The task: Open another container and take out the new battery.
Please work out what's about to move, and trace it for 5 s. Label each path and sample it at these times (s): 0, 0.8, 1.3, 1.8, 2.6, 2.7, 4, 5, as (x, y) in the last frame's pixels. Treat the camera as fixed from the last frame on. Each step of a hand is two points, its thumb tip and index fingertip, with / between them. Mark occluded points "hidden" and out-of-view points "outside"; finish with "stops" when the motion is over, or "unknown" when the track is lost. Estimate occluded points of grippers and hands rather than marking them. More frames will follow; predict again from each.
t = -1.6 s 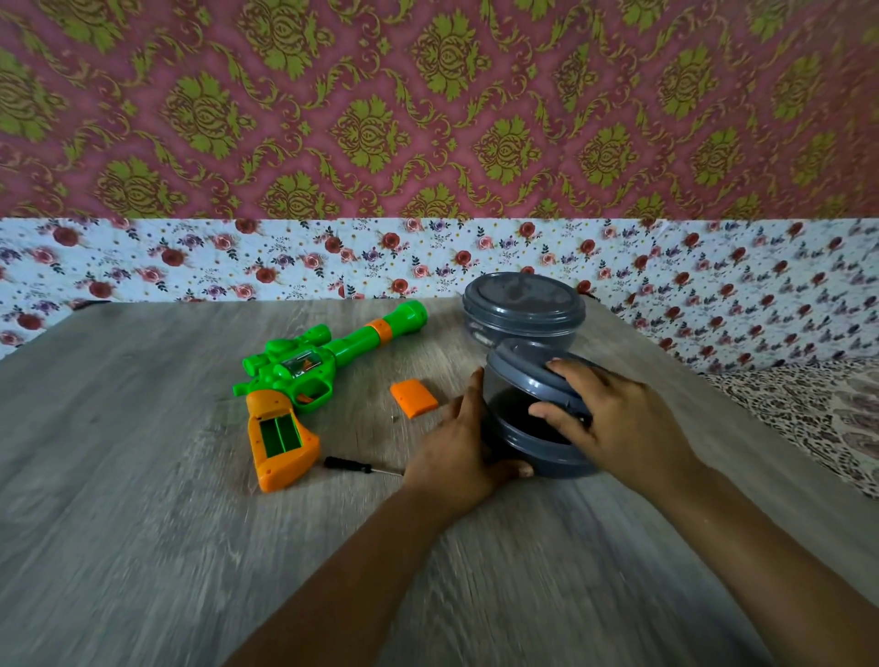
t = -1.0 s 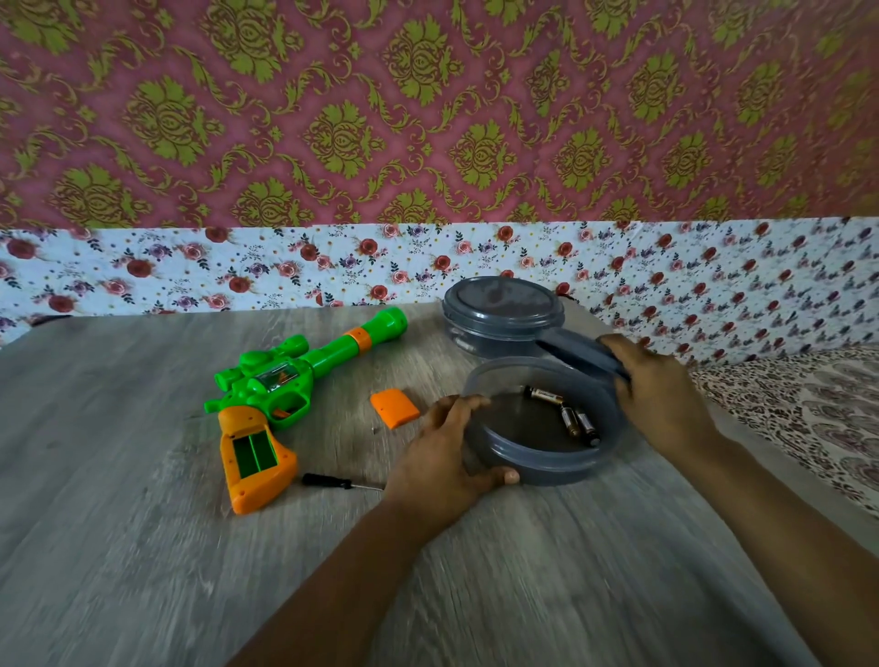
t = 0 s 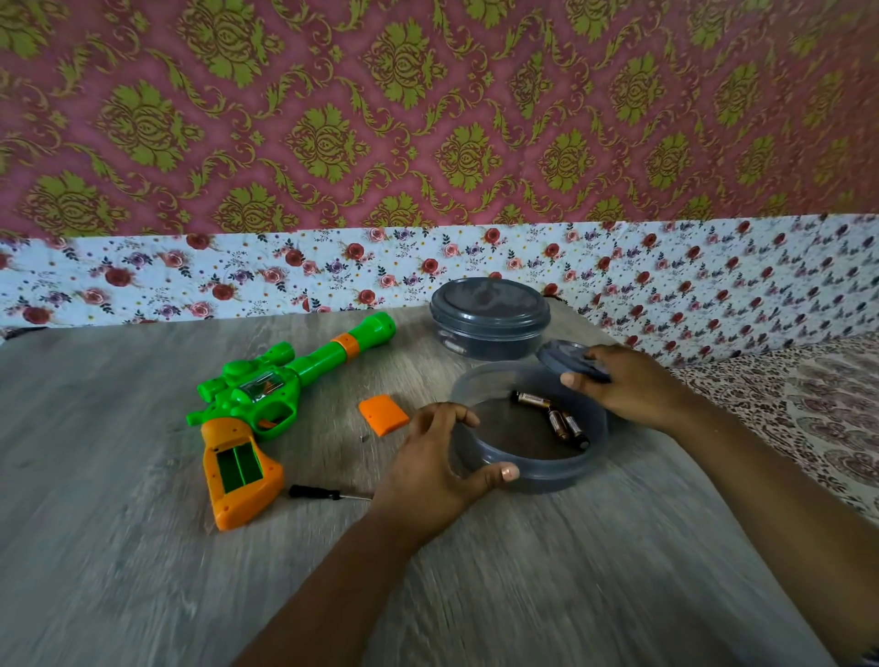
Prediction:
round gray container lid: (588, 366) (606, 374) stops
AA battery: (530, 399) (530, 399) (530, 399) (530, 399) (530, 399) (530, 399) (364, 427) (375, 468)
AA battery: (559, 425) hidden hidden (507, 424) (610, 356) (623, 375) (406, 445) (389, 472)
AA battery: (575, 430) hidden hidden hidden (593, 379) (601, 394) hidden (407, 472)
small black screwdriver: (327, 494) (327, 494) (327, 494) (327, 494) (327, 494) (327, 494) (327, 494) (357, 500)
left hand: (517, 469)/(484, 419) (509, 455)/(479, 414) (509, 454)/(481, 415) (511, 455)/(477, 401) (515, 393)/(490, 362) (523, 387)/(518, 378) (370, 434)/(367, 408) (358, 472)/(373, 455)
right hand: (561, 377)/(575, 357) (521, 417)/(525, 390) (508, 430)/(506, 427) (518, 422)/(502, 422) (586, 365)/(585, 344) (598, 380)/(600, 360) (408, 442)/(391, 432) (392, 484)/(384, 441)

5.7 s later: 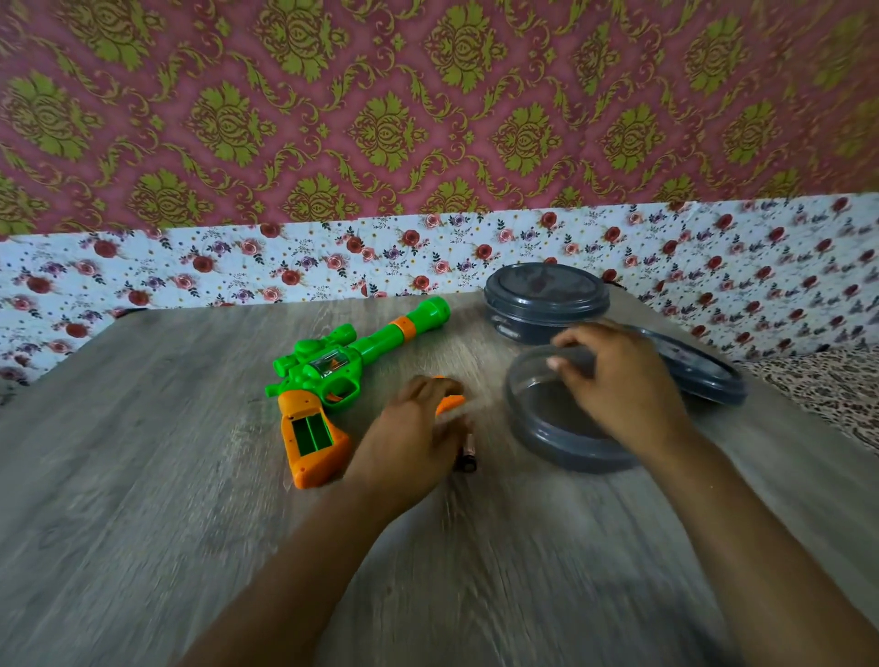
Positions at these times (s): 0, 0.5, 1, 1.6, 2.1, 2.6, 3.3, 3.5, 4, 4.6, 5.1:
round translucent gray container: (577, 414) (577, 414) (577, 414) (577, 414) (580, 434) (585, 434) (582, 435) (577, 434) (580, 436) (596, 450) (645, 421)
round gray container lid: (687, 363) (689, 371) (687, 366) (626, 338) (589, 377) (584, 385) (575, 386) (569, 385) (572, 388) (597, 401) (644, 379)
left hand: (467, 419)/(466, 387) (575, 454)/(545, 382) (574, 457)/(544, 383) (571, 454)/(538, 373) (559, 451)/(527, 366) (539, 449)/(544, 380) (536, 471)/(540, 404) (533, 470)/(536, 406) (537, 483)/(532, 407) (568, 458)/(541, 365) (627, 463)/(617, 374)
right hand: (548, 358)/(549, 341) (653, 363)/(670, 344) (689, 387)/(671, 388) (649, 381)/(642, 364) (587, 420)/(581, 405) (563, 360)/(563, 345) (543, 336)/(559, 323) (527, 341)/(524, 342) (528, 340)/(535, 344) (547, 352)/(558, 353) (605, 330)/(620, 331)

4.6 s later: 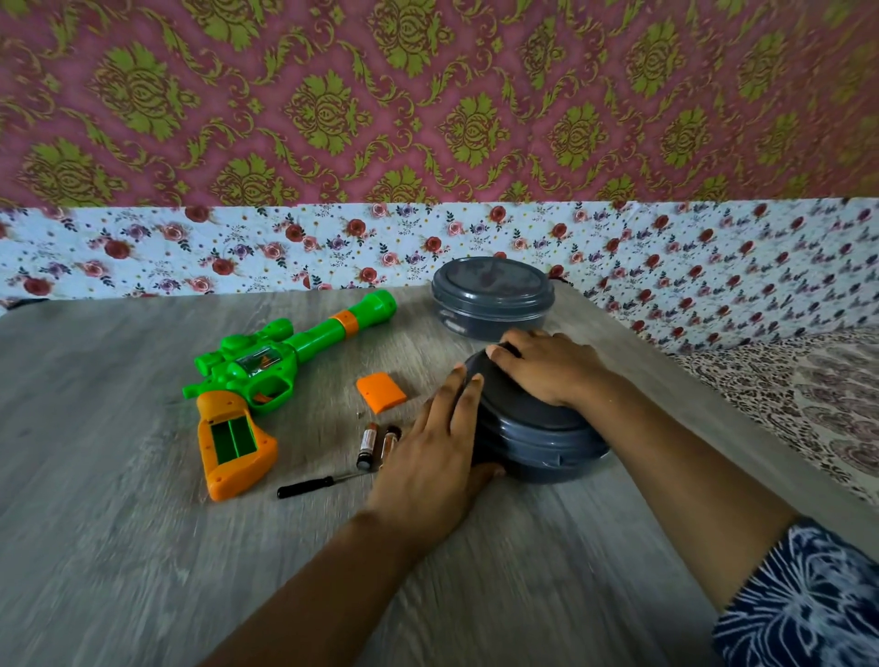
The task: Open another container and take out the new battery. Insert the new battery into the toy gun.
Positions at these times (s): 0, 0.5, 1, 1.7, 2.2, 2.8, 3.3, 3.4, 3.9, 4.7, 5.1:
green and orange toy gun: (262, 369) (262, 369) (262, 369) (264, 369) (272, 350) (279, 337) (293, 334) stops
round translucent gray container: (538, 444) (583, 415) stops
round gray container lid: (537, 396) (583, 374) (585, 365) stops
AA battery: hidden (406, 450) (406, 450) (406, 445) (393, 385) (369, 356) (311, 395) (303, 393) (282, 388) (281, 403) (275, 407)
left hand: (506, 455)/(481, 361) (564, 458)/(556, 369) (538, 450)/(530, 369) (287, 418)/(239, 432) (266, 376)/(254, 388) (222, 357)/(259, 365) (230, 356)/(261, 358) (232, 354)/(256, 360) (239, 349)/(266, 359) stops
right hand: (490, 347)/(503, 348) (548, 325)/(564, 326) (538, 277)/(526, 287) (395, 489)/(403, 446) (384, 406)/(383, 373) (361, 354)/(346, 347) (300, 396)/(306, 381) (293, 391)/(303, 368) (274, 387)/(280, 376) (289, 403)/(273, 378) (283, 408)/(276, 401)

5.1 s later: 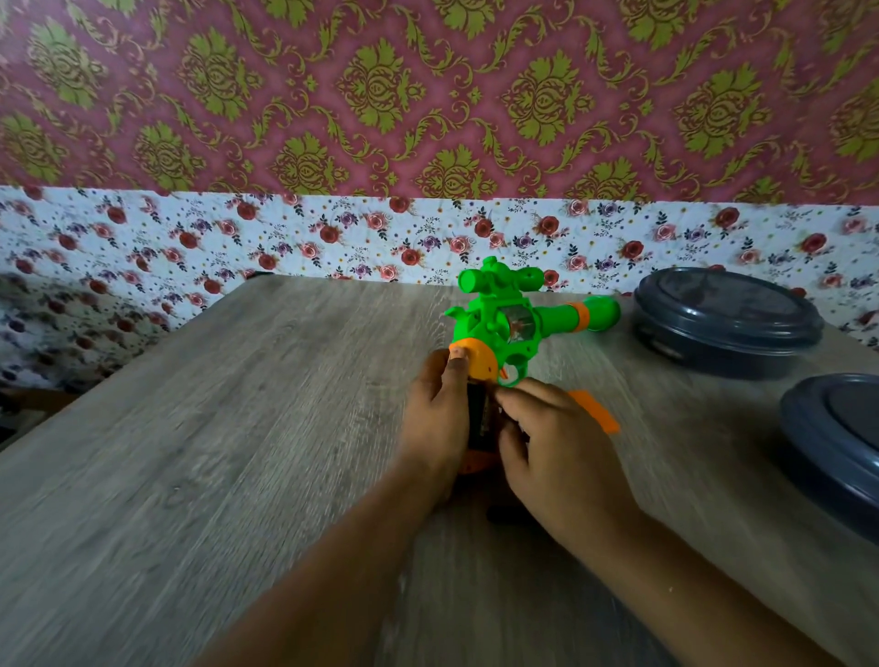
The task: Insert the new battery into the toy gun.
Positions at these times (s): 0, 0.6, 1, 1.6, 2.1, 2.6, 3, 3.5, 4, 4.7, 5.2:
AA battery: (606, 490) (606, 490) (606, 490) (606, 490) (606, 490) (609, 487) (558, 442) (483, 429) (494, 412) (477, 420) (473, 414)
left hand: (458, 346)/(486, 357) (459, 346)/(486, 362) (459, 344)/(485, 357) (453, 344)/(481, 361) (458, 346)/(480, 360) (460, 346)/(482, 360) (437, 340)/(472, 350) (429, 334)/(473, 349) (428, 335)/(454, 345) (436, 336)/(473, 353) (432, 333)/(465, 347)
right hand: (504, 417)/(487, 406) (500, 418)/(482, 414) (501, 420)/(483, 415) (498, 414)/(478, 402) (532, 407)/(518, 403) (589, 529)/(591, 472) (542, 477)/(548, 425) (471, 451)/(475, 378) (510, 403)/(490, 396) (484, 407)/(483, 394) (474, 437)/(471, 390)

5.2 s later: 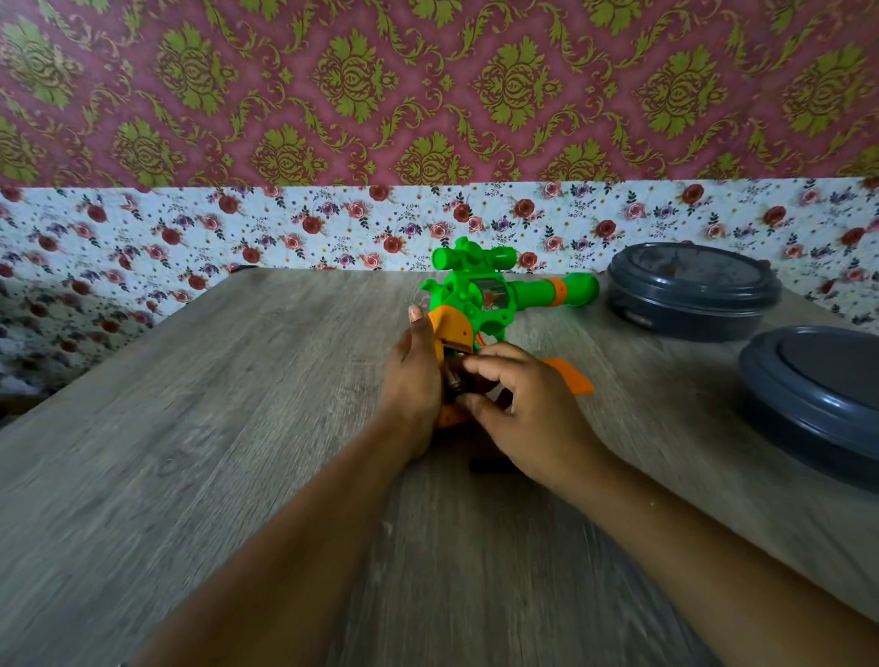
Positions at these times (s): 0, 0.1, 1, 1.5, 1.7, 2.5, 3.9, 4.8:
AA battery: hidden hidden hidden hidden hidden (561, 430) (465, 377) (461, 364)
left hand: (411, 303)/(445, 319) (415, 301)/(447, 319) (408, 298)/(460, 331) (439, 350)/(450, 340) (446, 346)/(452, 337) (450, 340)/(445, 329) (453, 351)/(455, 333) (455, 325)/(464, 329)
right hand: (454, 397)/(450, 355) (461, 394)/(454, 360) (470, 395)/(454, 399) (491, 405)/(460, 384) (502, 395)/(478, 400) (536, 454)/(537, 392) (466, 395)/(460, 380) (489, 389)/(467, 386)

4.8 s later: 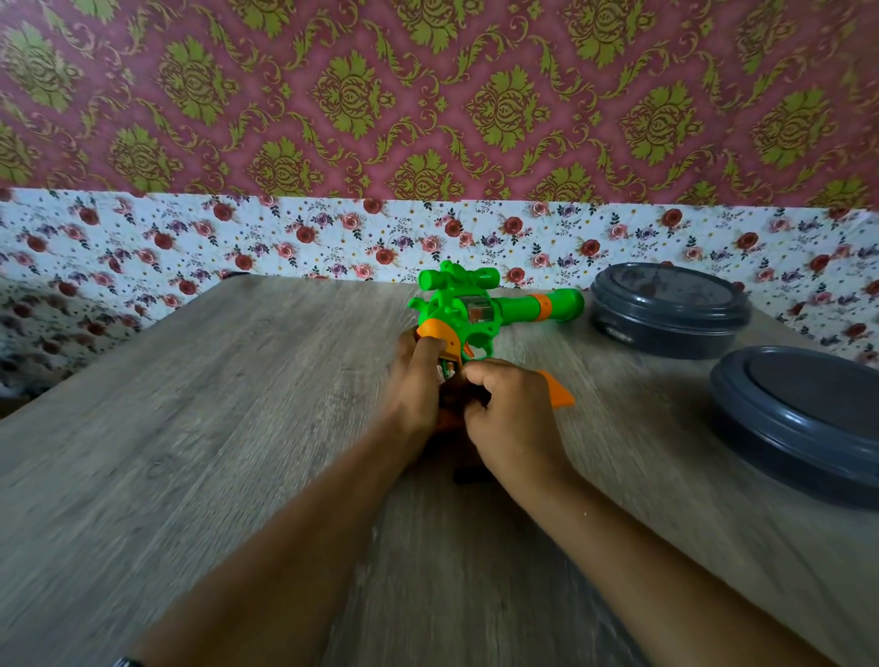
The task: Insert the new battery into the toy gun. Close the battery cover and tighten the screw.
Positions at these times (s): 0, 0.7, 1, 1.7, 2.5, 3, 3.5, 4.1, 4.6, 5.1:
orange battery cover: (554, 391) (554, 391) (554, 391) (550, 394) (447, 384) (444, 384) (454, 385) (469, 364) (463, 358) (450, 360)
left hand: (443, 337)/(452, 340) (417, 315)/(451, 338) (414, 318)/(439, 332) (412, 317)/(432, 329) (404, 310)/(455, 336) (405, 313)/(476, 347) (434, 350)/(462, 336) (447, 358)/(469, 336) (441, 343)/(457, 318) (433, 330)/(451, 317)
right hand: (475, 399)/(453, 395) (470, 403)/(453, 414) (522, 358)/(494, 332) (545, 412)/(533, 375) (445, 410)/(440, 362) (455, 400)/(435, 355) (464, 396)/(447, 355) (478, 379)/(468, 357) (467, 385)/(462, 354) (457, 399)/(442, 382)

